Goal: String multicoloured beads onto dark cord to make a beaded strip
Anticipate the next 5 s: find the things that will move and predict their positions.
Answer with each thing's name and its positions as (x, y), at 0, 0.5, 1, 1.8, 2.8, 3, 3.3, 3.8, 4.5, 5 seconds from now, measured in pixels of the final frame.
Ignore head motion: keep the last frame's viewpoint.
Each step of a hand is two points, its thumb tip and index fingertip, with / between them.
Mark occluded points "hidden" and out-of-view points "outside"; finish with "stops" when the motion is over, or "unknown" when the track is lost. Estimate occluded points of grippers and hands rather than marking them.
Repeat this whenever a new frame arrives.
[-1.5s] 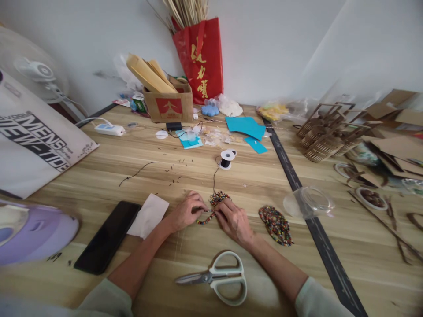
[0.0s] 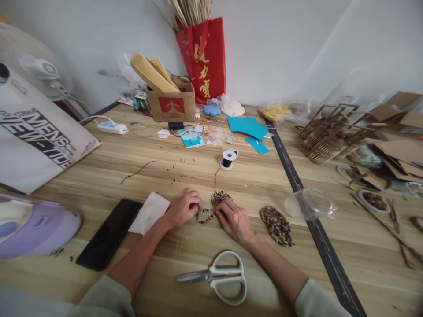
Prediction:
left hand: (196, 205)/(202, 213) (199, 208)/(203, 212) (201, 212)/(201, 212) (199, 214)/(199, 213) (198, 215)/(199, 220) (197, 218)/(199, 222) (196, 217)/(199, 222) (199, 220)/(202, 223) (203, 223)/(203, 225) (207, 223)/(206, 223)

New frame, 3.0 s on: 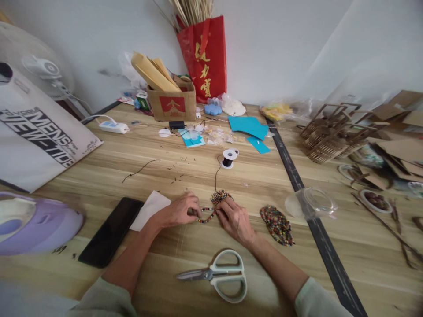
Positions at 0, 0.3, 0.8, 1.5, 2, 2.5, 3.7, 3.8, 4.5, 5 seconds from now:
left hand: (198, 217)/(199, 220) (197, 216)/(199, 221) (200, 219)/(202, 222) (203, 221)/(203, 224) (208, 222)/(206, 222) (205, 219)/(206, 221) (200, 215)/(203, 218) (200, 215)/(203, 218) (203, 217)/(204, 219) (213, 214)/(216, 213)

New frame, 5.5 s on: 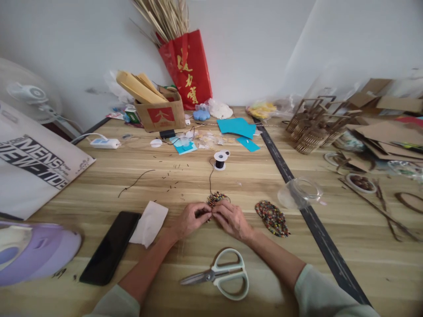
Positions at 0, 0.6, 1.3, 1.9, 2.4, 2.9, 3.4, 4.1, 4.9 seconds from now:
multicoloured beaded strand on dark cord: (204, 215) (202, 222) (202, 228) (201, 230) (200, 228) (201, 226) stops
left hand: (211, 215)/(211, 217) (208, 206)/(202, 218) (211, 212)/(205, 211) (192, 193)/(190, 201) (187, 196)/(188, 192) (201, 210)/(210, 209) (193, 208)/(194, 215) (211, 215)/(211, 215) (210, 212)/(212, 215)
right hand: (215, 214)/(211, 216) (213, 221)/(207, 222) (207, 231)/(202, 230) (207, 228)/(204, 229) (210, 217)/(211, 222) (213, 218)/(208, 219) (213, 215)/(210, 216) (215, 212)/(211, 214) (226, 198)/(223, 204)

